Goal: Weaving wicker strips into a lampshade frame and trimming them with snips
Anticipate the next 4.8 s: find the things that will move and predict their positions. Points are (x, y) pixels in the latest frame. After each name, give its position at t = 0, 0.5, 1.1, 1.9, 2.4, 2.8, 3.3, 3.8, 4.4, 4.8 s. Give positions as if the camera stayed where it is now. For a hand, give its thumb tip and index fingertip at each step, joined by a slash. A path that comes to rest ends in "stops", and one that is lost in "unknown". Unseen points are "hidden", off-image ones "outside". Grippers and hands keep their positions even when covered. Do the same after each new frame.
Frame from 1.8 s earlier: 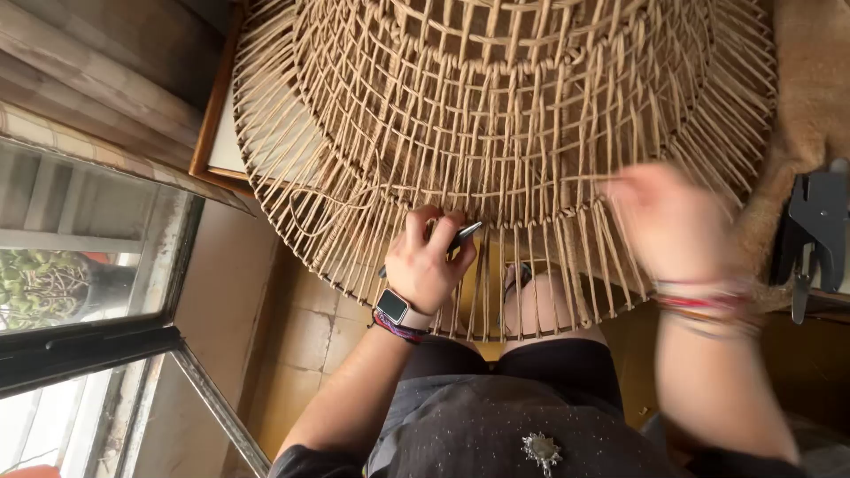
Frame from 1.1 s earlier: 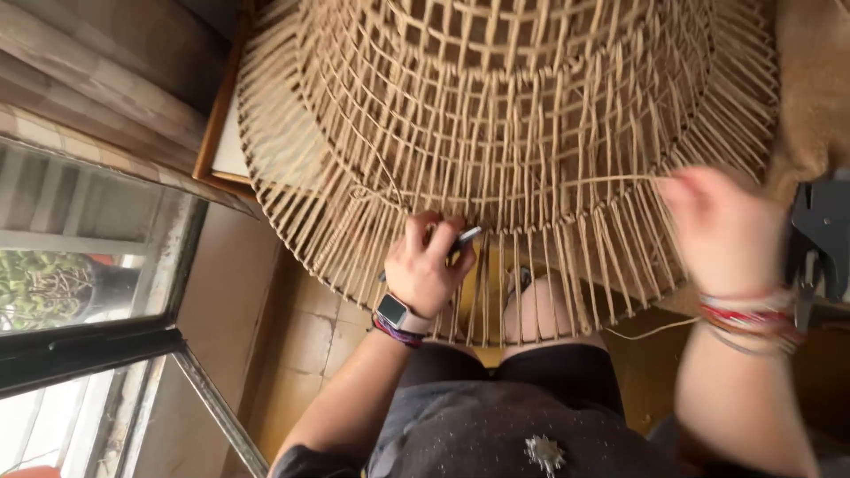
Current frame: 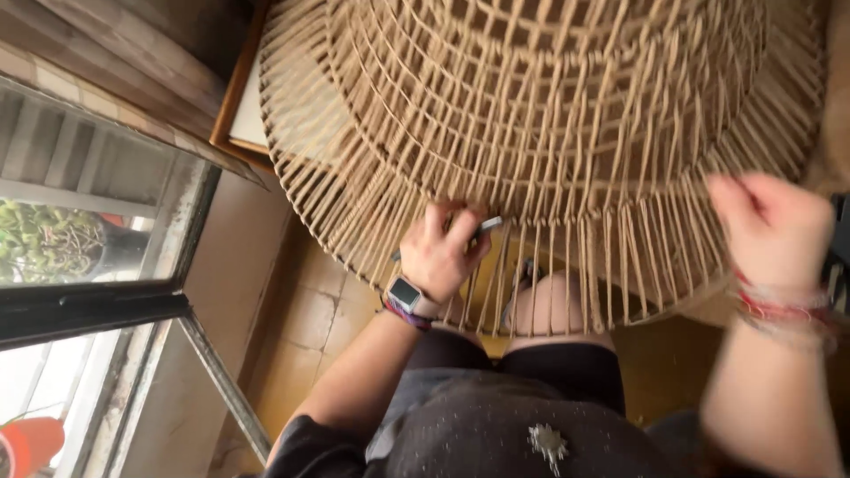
woven wicker lampshade: (539, 130) (523, 136) (523, 136) (523, 136) (542, 133) (525, 117) (529, 134) (519, 135) (522, 123) (532, 146)
yellow and black pliers: (479, 231) (399, 241) (420, 231) (432, 243) (434, 216) (433, 199) (321, 104) (323, 69) (375, 228) (440, 274)
long wicker strip: (657, 183) (558, 184) (585, 187) (620, 170) (637, 170) (637, 170) (637, 170) (637, 170) (527, 216) (573, 267)
left hand: (486, 229)/(478, 210) (412, 222)/(415, 179) (426, 212)/(421, 145) (435, 219)/(425, 168) (446, 209)/(436, 184) (452, 175)/(428, 184) (342, 76)/(322, 90) (351, 69)/(327, 59) (382, 218)/(399, 198) (458, 276)/(458, 273)
right hand: (717, 178)/(734, 220) (606, 182)/(636, 194) (650, 180)/(689, 207) (654, 146)/(659, 185) (704, 136)/(725, 113) (701, 107)/(711, 125) (648, 185)/(645, 203) (529, 210)/(546, 211) (606, 270)/(601, 253) (669, 298)/(665, 288)

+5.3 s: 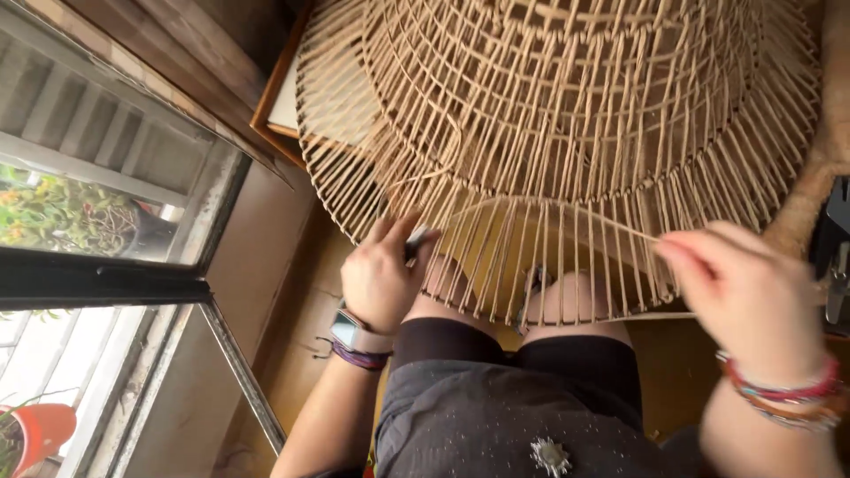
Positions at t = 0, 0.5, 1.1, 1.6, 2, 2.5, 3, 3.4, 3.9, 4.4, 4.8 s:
yellow and black pliers: (412, 247) (472, 270) (371, 225) (401, 227) (453, 243) (441, 237) (528, 209) (489, 212) (525, 217) (530, 231) (537, 220)
long wicker strip: (551, 203) (515, 262) (497, 202) (482, 208) (488, 222) (367, 232) (441, 130) (458, 137) (469, 148) (442, 130) (401, 140)
left hand: (441, 243)/(432, 227) (465, 296)/(473, 245) (371, 231)/(384, 210) (403, 240)/(414, 212) (450, 245)/(452, 233) (460, 192)/(474, 192) (435, 136)/(430, 135) (457, 139)/(447, 141) (451, 135)/(438, 127) (472, 155)/(455, 155) (493, 179)/(462, 144)
right hand: (652, 250)/(653, 246) (551, 263)/(549, 253) (584, 223)/(585, 215) (549, 228)/(550, 219) (523, 225)/(520, 223) (455, 298)/(463, 259) (525, 259)/(504, 241) (490, 259)/(475, 250) (530, 249)/(535, 251) (538, 265)/(512, 259) (550, 260)/(541, 260)

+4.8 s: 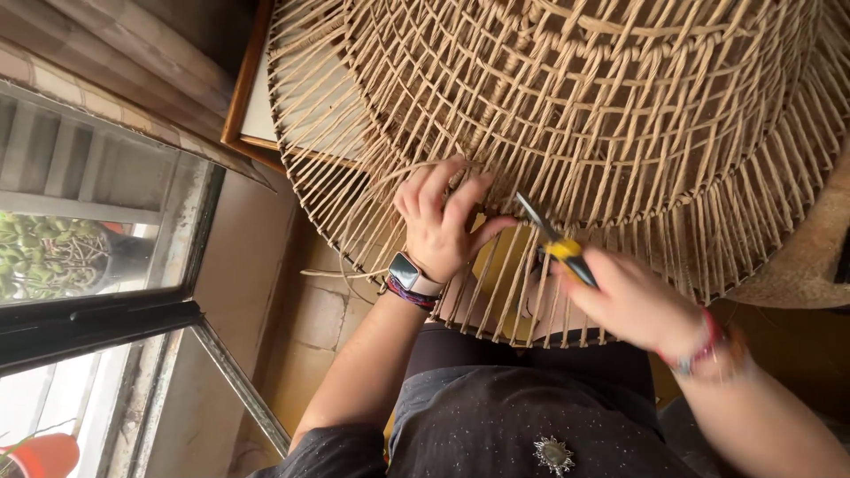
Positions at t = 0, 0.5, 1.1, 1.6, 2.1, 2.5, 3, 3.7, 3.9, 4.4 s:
yellow and black pliers: (562, 247) (591, 269) (633, 259) (621, 262) (627, 245) (678, 273) (647, 245) (692, 248) (681, 238) (673, 227)
long wicker strip: (405, 170) (423, 179) (564, 210) (440, 173) (430, 173) (455, 179) (464, 177) (481, 175) (476, 177) (470, 179)
left hand: (515, 214)/(479, 178) (519, 215)/(506, 210) (553, 224)/(519, 170) (555, 213)/(535, 214) (566, 228)/(552, 195) (622, 237)/(597, 235) (606, 211)/(574, 205) (629, 212)/(613, 214) (629, 206)/(613, 213) (635, 214)/(612, 216)
right hand: (580, 292)/(569, 292) (602, 301)/(577, 297) (654, 289)/(646, 275) (644, 296)/(614, 300) (667, 266)/(652, 244) (702, 310)/(687, 303) (678, 278)/(648, 285) (714, 278)/(682, 293) (717, 270)/(678, 280) (704, 256)/(685, 267)

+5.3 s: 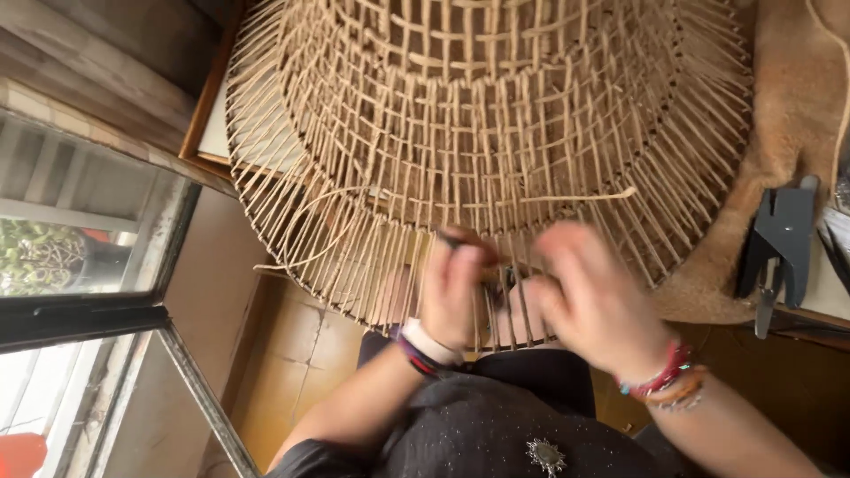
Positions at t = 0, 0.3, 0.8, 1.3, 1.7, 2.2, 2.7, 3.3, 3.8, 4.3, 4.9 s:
woven wicker lampshade: (489, 141) (490, 142) (481, 145) (479, 138) (482, 139) (480, 142) (471, 141) (481, 142) stops
yellow and black pliers: (458, 246) (436, 250) (437, 249) (437, 234) (441, 237) (438, 246) (437, 244) (440, 253) (439, 247) stops
long wicker strip: (558, 199) (526, 198) (546, 196) (537, 190) (540, 193) (600, 184) (515, 206) (592, 191) (514, 199) (572, 191) (512, 203)
left hand: (483, 251)/(487, 238) (452, 250)/(441, 250) (445, 248)/(442, 245) (444, 241)/(439, 235) (446, 240)/(440, 243) (445, 242)/(441, 243) (448, 242)/(441, 244) (445, 251)/(440, 249) (446, 247)/(440, 242) stops
right hand: (537, 279)/(539, 247) (533, 209)/(559, 204) (592, 194)/(596, 207) (579, 207)/(574, 203) (582, 209)/(588, 210) (638, 192)/(642, 196) (559, 207)/(563, 200) (638, 205)/(636, 212) (545, 202)/(548, 202) (645, 199)/(676, 173) (538, 209)/(543, 202)

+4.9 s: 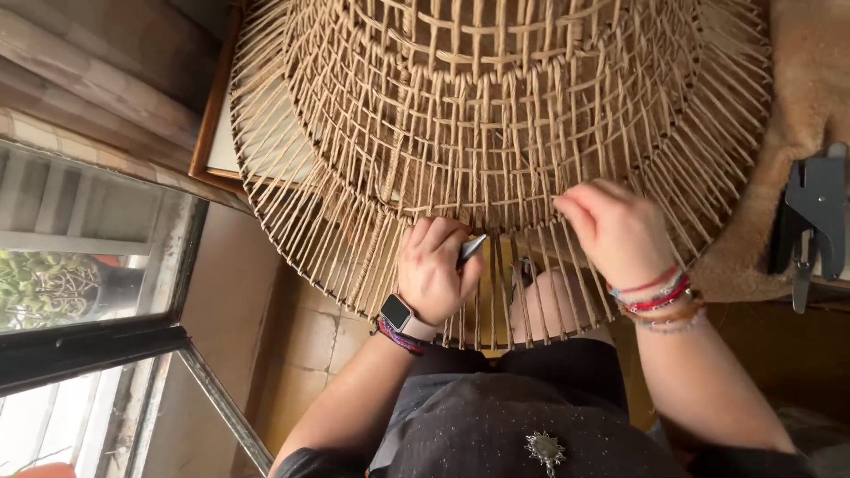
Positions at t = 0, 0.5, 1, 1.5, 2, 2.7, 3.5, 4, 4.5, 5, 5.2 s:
woven wicker lampshade: (502, 141) (506, 141) (497, 147) (497, 147) (497, 147) (498, 132) (483, 143) (501, 142) stops
yellow and black pliers: (469, 248) (471, 251) (390, 258) (398, 252) (389, 272) (388, 210) (271, 59) (275, 105) (354, 291) (476, 346) (401, 297)
long wicker strip: (545, 199) (556, 196) (533, 201) (550, 199) (560, 187) (426, 232) (426, 232) (426, 232) (394, 264) (526, 316) (515, 274)
left hand: (478, 249)/(469, 241) (479, 252)/(471, 240) (354, 212)/(393, 203) (360, 209)/(385, 238) (401, 236)/(409, 238) (405, 196)/(385, 192) (288, 62)/(284, 58) (286, 96)/(277, 75) (376, 270)/(385, 260) (477, 329)/(492, 310) (407, 299)/(419, 287)
right hand: (570, 203)/(573, 196) (579, 192)/(582, 200) (573, 187)/(621, 211) (589, 184)/(629, 212) (605, 169)/(621, 200) (667, 103)/(682, 110) (563, 184)/(572, 207) (484, 218)/(514, 211) (413, 294)/(414, 250) (560, 306)/(558, 301) (594, 293)/(588, 286)

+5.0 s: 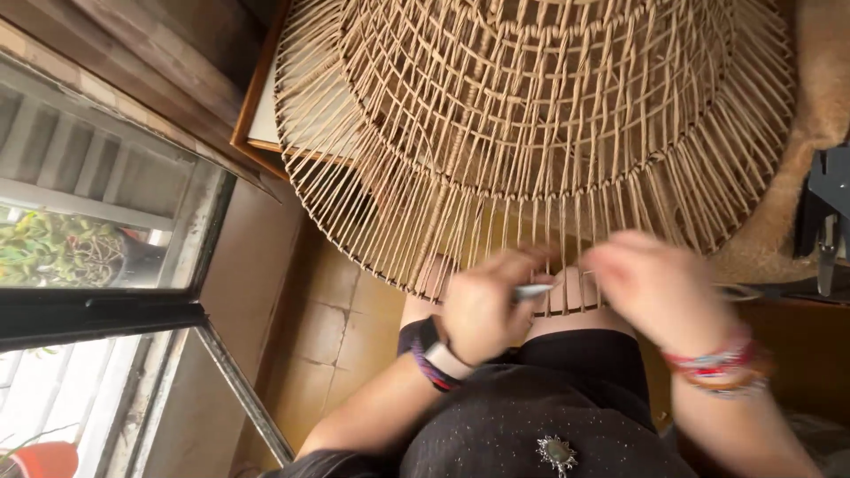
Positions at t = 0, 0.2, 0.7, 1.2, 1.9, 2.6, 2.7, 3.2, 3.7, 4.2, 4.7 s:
yellow and black pliers: (526, 292) (443, 254) (364, 255) (409, 254) (374, 233) (445, 259) (459, 260) (407, 224) (475, 217) (478, 220) (449, 206)
long wicker strip: (571, 270) (560, 230) (484, 238) (472, 236) (494, 202) (489, 238) (482, 244) (326, 234) (383, 288) (370, 283) (368, 264)
left hand: (527, 276)/(544, 256) (450, 256)/(460, 246) (404, 249)/(372, 246) (407, 259)/(409, 243) (382, 248)/(387, 237) (460, 267)/(468, 253) (469, 264)/(479, 248) (399, 169)/(417, 170) (388, 145)/(387, 143) (405, 137)/(400, 130) (411, 143)/(405, 128)
right hand: (604, 262)/(600, 260) (643, 242)/(635, 238) (564, 255)/(563, 247) (533, 244)/(532, 241) (550, 224)/(555, 219) (512, 239)/(512, 245) (497, 237)/(498, 246) (432, 271)/(421, 227) (486, 256)/(465, 249) (486, 260)/(455, 251) (450, 240)/(430, 238)

